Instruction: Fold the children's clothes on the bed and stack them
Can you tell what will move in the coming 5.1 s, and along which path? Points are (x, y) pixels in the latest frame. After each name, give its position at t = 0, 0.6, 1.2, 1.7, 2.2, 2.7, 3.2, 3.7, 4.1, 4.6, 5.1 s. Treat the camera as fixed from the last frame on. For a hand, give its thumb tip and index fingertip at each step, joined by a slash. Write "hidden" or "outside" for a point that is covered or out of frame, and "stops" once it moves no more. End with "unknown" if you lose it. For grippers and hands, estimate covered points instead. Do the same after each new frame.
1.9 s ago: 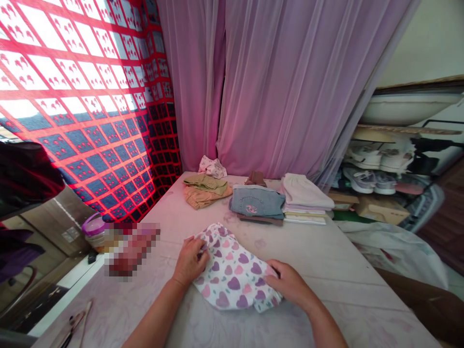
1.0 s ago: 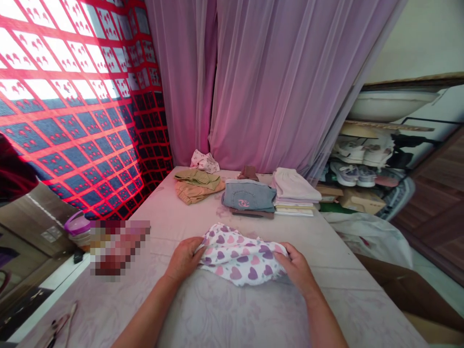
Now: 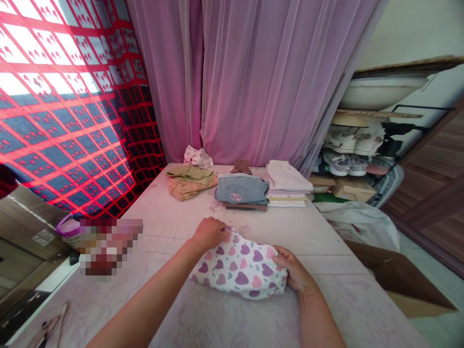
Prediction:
white heart-print shorts: (239, 265) (229, 255) (224, 214) (226, 246) (225, 244) (228, 246) (229, 247) (225, 243) (225, 243) (225, 245) (231, 243)
left hand: (228, 232)/(225, 234) (222, 225)/(221, 234) (204, 234)/(204, 237) (202, 254)/(196, 267) (200, 252)/(197, 235) (195, 249)/(191, 240) (195, 249)/(187, 230) (224, 258)/(226, 243) (211, 250)/(212, 238) (189, 237)/(191, 236) (189, 238)/(194, 236)
right hand: (272, 259)/(266, 253) (267, 244)/(265, 238) (268, 234)/(257, 231) (265, 248)/(266, 252) (256, 250)/(257, 251) (268, 252)/(268, 244) (270, 250)/(272, 238) (246, 247)/(243, 235) (244, 251)/(245, 238) (245, 248)/(243, 237) (206, 260)/(207, 262)

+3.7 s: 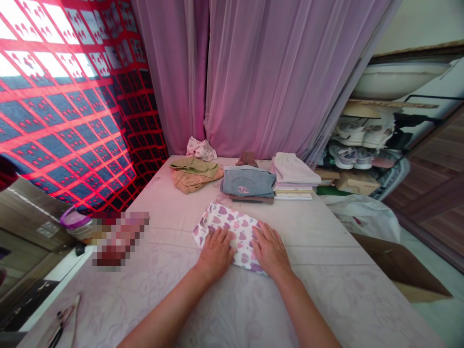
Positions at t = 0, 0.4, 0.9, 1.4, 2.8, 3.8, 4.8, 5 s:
left hand: (233, 249)/(234, 235) (219, 242)/(220, 230) (197, 229)/(199, 228) (198, 230)/(202, 228) (214, 249)/(220, 241) (208, 245)/(211, 242) (225, 258)/(230, 245) (224, 258)/(229, 245)
right hand: (255, 239)/(252, 227) (252, 243)/(253, 230) (254, 240)/(251, 229) (215, 252)/(217, 253) (228, 225)/(229, 229) (225, 214)/(224, 216) (225, 211)/(228, 214) (221, 212)/(224, 214)

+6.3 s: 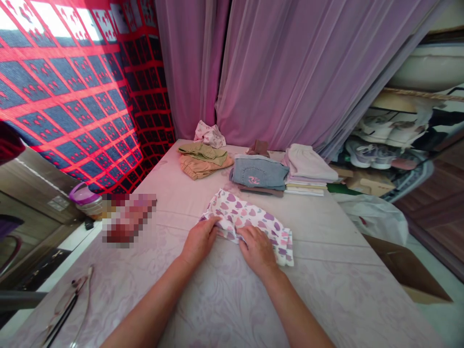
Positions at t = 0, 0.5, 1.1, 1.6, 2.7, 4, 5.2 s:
white heart-print shorts: (247, 224) (248, 224) (248, 225) (246, 224) (243, 225) (264, 228) (267, 228)
left hand: (213, 228)/(219, 216) (205, 230)/(211, 225) (201, 233)/(208, 227) (206, 224)/(204, 225) (204, 222)/(202, 221) (272, 250)/(284, 237) (246, 229)/(243, 221)
right hand: (244, 241)/(235, 233) (246, 243)/(233, 238) (242, 245)/(233, 239) (251, 233)/(249, 239) (245, 224)/(242, 215) (270, 212)/(275, 192) (264, 247)/(257, 239)

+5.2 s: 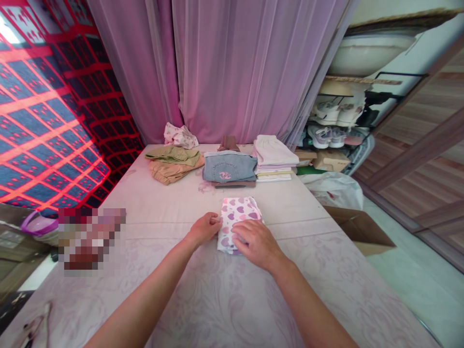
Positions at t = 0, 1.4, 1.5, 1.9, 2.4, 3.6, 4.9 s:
white heart-print shorts: (240, 220) (235, 211) (232, 190) (232, 148) (232, 164) (227, 162) (227, 163)
left hand: (221, 225)/(219, 218) (213, 209)/(211, 208) (208, 184)/(209, 182) (210, 158)/(215, 154) (215, 171)/(219, 170) (236, 165)/(232, 156) (213, 187)/(210, 175)
right hand: (236, 239)/(230, 233) (255, 198)/(252, 197) (254, 180)/(253, 181) (257, 162)/(245, 155) (252, 172)/(242, 165) (243, 152)/(244, 147) (251, 204)/(243, 201)

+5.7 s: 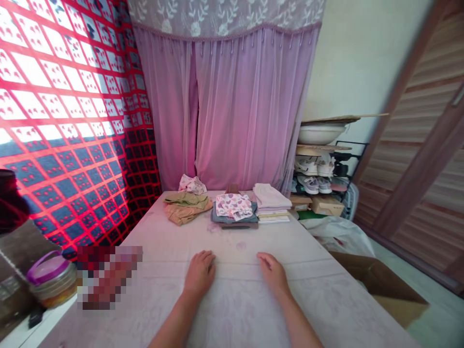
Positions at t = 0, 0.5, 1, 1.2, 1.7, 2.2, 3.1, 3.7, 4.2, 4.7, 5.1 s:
left hand: (212, 265)/(215, 258) (216, 257)/(220, 248) (245, 228)/(251, 214) (244, 226)/(248, 213) (243, 222)/(246, 215) (231, 222)/(232, 209) (202, 275)/(205, 265) (200, 270)/(204, 266) (186, 241)/(190, 247) stops
right hand: (261, 258)/(256, 256) (266, 245)/(261, 245) (253, 211)/(251, 210) (251, 209)/(249, 210) (255, 213)/(252, 210) (242, 217)/(241, 207) (264, 280)/(257, 275) (266, 281)/(259, 278) (229, 208)/(228, 207) (222, 195)/(222, 195) (219, 194)/(220, 193)

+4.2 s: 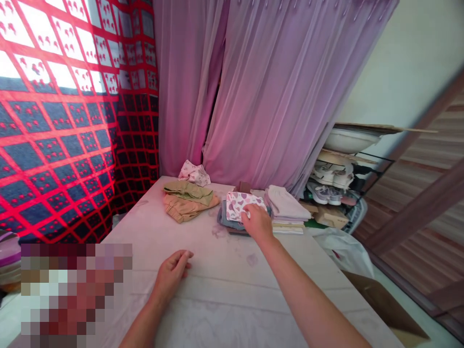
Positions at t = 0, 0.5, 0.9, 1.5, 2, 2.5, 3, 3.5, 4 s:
left hand: (191, 251)/(193, 256) (191, 252)/(194, 259) (192, 253)/(195, 260) (192, 253)/(193, 259) (194, 254)/(193, 259) (194, 247)/(191, 254) (194, 247)/(191, 253) (186, 214)/(183, 215) (189, 201)/(185, 198)
right hand: (246, 213)/(244, 212) (233, 193)/(233, 193) (230, 192)/(230, 191) (264, 263)/(259, 260) (265, 264)/(258, 261) (266, 258)/(260, 254) (265, 246)/(261, 242) stops

